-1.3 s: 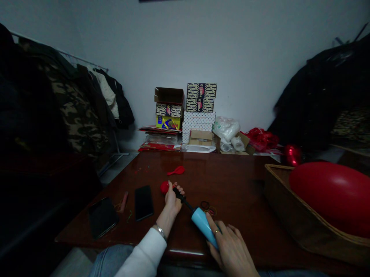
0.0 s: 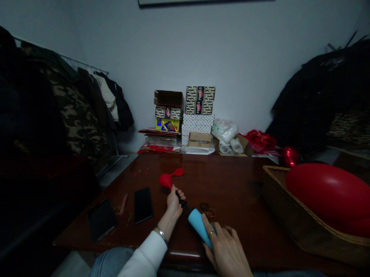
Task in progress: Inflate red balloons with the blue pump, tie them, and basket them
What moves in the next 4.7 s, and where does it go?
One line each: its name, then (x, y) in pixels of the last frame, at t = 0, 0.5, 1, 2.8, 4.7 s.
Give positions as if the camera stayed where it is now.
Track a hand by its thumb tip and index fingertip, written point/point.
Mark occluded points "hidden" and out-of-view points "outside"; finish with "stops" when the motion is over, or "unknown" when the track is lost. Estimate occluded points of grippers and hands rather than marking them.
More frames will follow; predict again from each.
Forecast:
blue hand pump: (198, 222) (208, 236) (206, 231) (210, 237) (208, 233)
red balloon: (166, 181) (166, 181) (171, 183) (173, 184) (170, 184)
left hand: (175, 183)/(176, 191) (174, 183)/(176, 189) (180, 188)/(182, 194) (181, 188)/(184, 195) (177, 187)/(182, 195)
right hand: (211, 241)/(203, 216) (226, 263)/(215, 233) (221, 255)/(211, 226) unknown

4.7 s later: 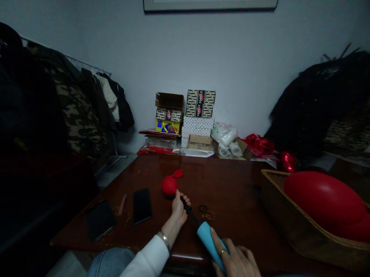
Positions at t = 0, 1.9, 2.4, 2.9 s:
blue hand pump: (206, 235) (209, 238) (200, 224) (200, 220)

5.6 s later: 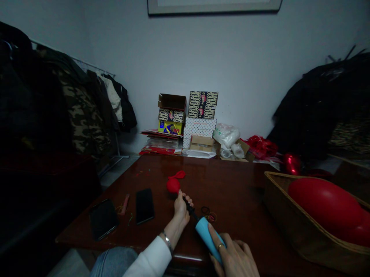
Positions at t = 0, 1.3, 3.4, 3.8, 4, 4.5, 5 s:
blue hand pump: (205, 230) (207, 235) (208, 237) (199, 225) (196, 222) (206, 236) (205, 234)
red balloon: (173, 185) (171, 185) (168, 185) (172, 187) (172, 185) (167, 180) (170, 181)
left hand: (180, 189)/(184, 197) (178, 188)/(180, 193) (175, 189)/(179, 194) (179, 191)/(182, 196) (178, 190)/(181, 195) (174, 184)/(175, 191) (176, 183)/(179, 192)

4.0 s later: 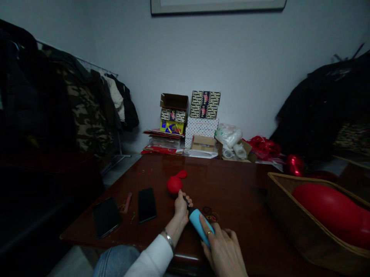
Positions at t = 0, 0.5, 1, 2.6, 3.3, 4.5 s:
blue hand pump: (198, 222) (209, 237) (208, 234) (208, 234) (200, 224) (208, 233)
left hand: (181, 189)/(184, 195) (176, 184)/(178, 190) (179, 183)/(181, 192) (180, 186)/(183, 194) (183, 187)/(186, 196) (180, 186)/(183, 194)

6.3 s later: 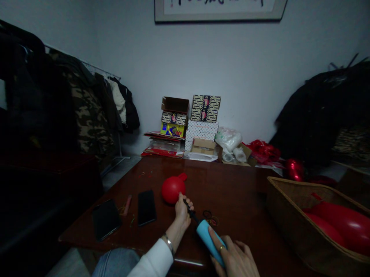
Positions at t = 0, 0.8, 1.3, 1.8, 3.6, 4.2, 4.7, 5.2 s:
blue hand pump: (205, 232) (201, 229) (216, 251) (202, 229) (203, 228) (201, 228) (215, 249) (204, 230)

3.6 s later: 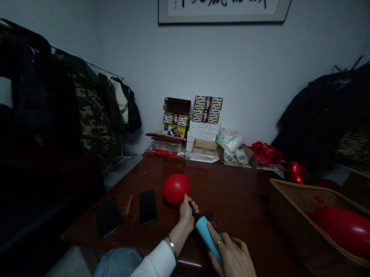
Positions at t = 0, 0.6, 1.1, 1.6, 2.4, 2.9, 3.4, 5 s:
blue hand pump: (205, 229) (202, 229) (216, 251) (205, 231) (204, 232) (221, 258) (208, 236) (207, 234)

